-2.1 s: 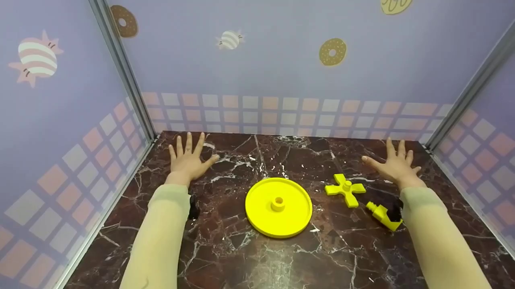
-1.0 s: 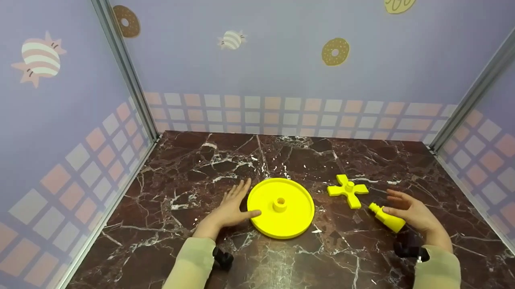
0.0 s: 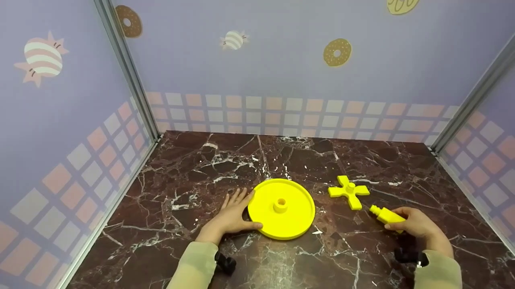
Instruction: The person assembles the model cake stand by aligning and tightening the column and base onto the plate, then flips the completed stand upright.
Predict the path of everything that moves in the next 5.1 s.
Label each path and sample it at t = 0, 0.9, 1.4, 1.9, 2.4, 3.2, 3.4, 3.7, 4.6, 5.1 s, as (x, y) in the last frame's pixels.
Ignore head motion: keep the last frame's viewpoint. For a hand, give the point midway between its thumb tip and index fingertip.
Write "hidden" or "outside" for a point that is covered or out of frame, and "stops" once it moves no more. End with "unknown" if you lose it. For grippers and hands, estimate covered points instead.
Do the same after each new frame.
yellow threaded column: (389, 217) (381, 204) (373, 197) (359, 193) (334, 190) (292, 185) (288, 187) (285, 190) (283, 195) (282, 196)
right hand: (385, 215) (376, 202) (370, 193) (358, 186) (333, 183) (291, 176) (287, 178) (284, 181) (281, 186) (280, 188)

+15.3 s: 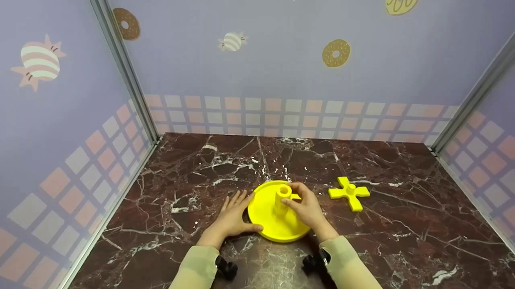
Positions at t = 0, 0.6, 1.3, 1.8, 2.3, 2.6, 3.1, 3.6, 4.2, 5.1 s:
yellow cross-shaped base: (348, 193) (348, 193) (348, 193) (348, 193) (349, 193) (347, 193) (346, 190) (337, 182) (322, 179) (305, 178)
right hand: (281, 189) (281, 188) (321, 184) (354, 190) (351, 201) (352, 200) (356, 193) (351, 183) (334, 184) (321, 173)

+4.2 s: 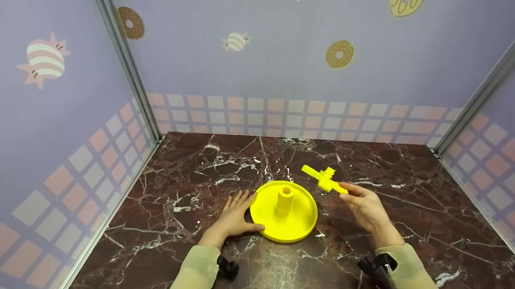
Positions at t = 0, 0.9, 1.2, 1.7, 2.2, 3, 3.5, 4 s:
yellow cross-shaped base: (325, 180) (308, 178) (301, 176) (292, 174) (290, 180) (286, 185) stops
right hand: (337, 185) (324, 173) (316, 169) (305, 169) (304, 173) (301, 177) (301, 180) (299, 187)

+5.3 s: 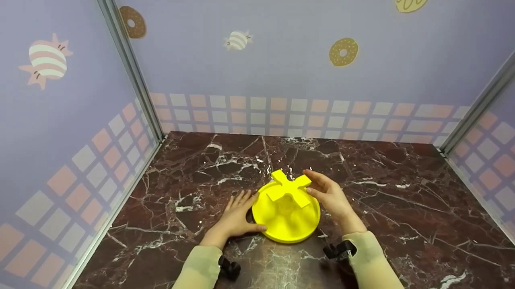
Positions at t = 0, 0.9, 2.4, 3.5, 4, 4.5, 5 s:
right hand: (303, 176) (304, 190) (304, 178) (303, 193) (299, 198) (311, 183) (305, 178)

